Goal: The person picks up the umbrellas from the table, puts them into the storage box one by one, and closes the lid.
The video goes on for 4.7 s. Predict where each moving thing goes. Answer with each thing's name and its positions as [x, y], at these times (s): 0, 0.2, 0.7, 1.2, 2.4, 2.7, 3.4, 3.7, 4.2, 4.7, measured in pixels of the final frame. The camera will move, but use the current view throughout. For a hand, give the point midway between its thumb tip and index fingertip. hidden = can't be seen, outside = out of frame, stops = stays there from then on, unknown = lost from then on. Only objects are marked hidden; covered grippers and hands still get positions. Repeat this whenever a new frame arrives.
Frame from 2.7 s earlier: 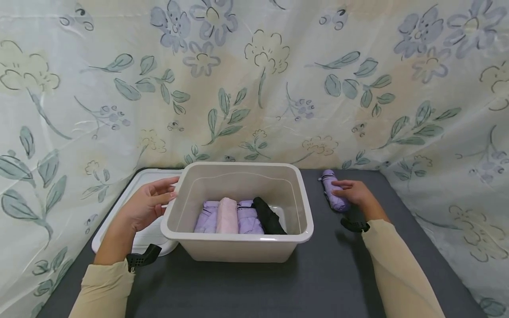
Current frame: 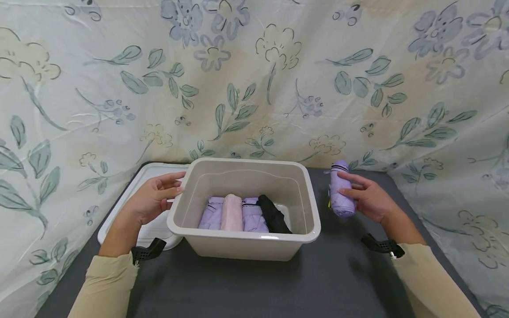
purple folded umbrella: [341, 189] [339, 182] [338, 170] [319, 169] [285, 188] [280, 191] [278, 205] [278, 207] [282, 212] [284, 213]
right hand: [341, 180] [340, 174] [338, 162] [316, 159] [276, 183] [271, 187] [269, 200] [269, 205] [274, 209] [281, 192]

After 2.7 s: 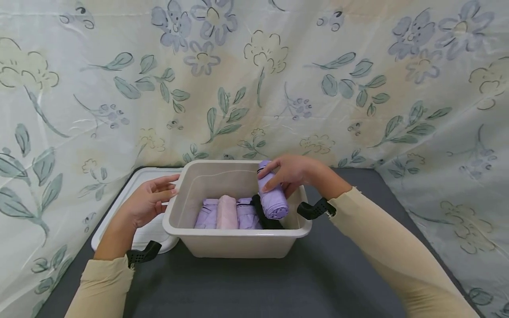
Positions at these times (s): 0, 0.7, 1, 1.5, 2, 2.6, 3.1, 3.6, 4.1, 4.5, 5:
purple folded umbrella: [272, 190] [270, 203] [270, 205] [274, 210] stops
left hand: [182, 183] [182, 184] [182, 185] [181, 184] [180, 183] [178, 187] [179, 185] [176, 185] [172, 191] [165, 199] [156, 206]
right hand: [263, 186] [262, 199] [262, 204] [266, 208] [273, 190] [286, 187] [294, 189] [296, 198] [298, 220] [295, 236] [295, 240]

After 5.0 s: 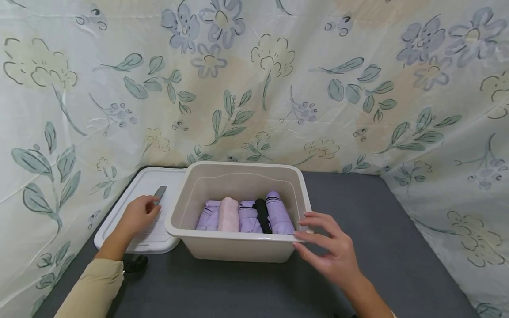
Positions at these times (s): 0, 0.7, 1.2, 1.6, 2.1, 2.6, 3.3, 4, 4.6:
white box lid with gray handle: [151, 205] [151, 205] [151, 205] [151, 205] [151, 202] [151, 203] [147, 201] [137, 198] [138, 193]
left hand: [159, 205] [160, 203] [157, 203] [157, 202] [158, 204] [157, 204] [154, 201] [142, 196] [142, 190]

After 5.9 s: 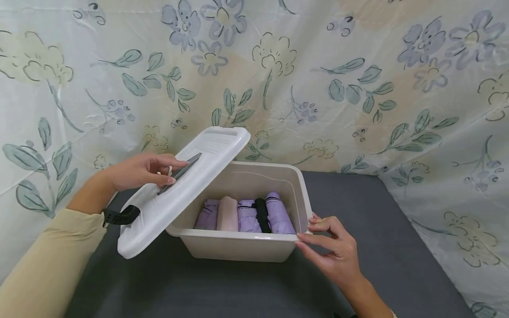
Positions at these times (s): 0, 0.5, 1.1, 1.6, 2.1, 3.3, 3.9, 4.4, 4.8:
white box lid with gray handle: [180, 178] [206, 178] [225, 181] [232, 183] [239, 186] [242, 193] stops
left hand: [182, 174] [207, 176] [227, 182] [235, 183] [243, 185] [247, 194] [244, 193] [220, 178] [198, 170]
right hand: [302, 243] [301, 242] [303, 243] [304, 242] [310, 233] [299, 237] [297, 238] stops

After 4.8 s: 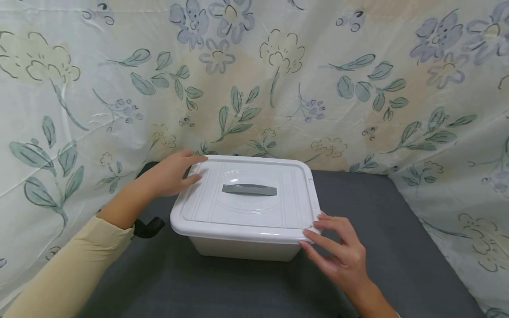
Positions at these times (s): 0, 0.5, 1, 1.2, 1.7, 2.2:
left hand: [205, 169] [213, 175] [212, 176] unknown

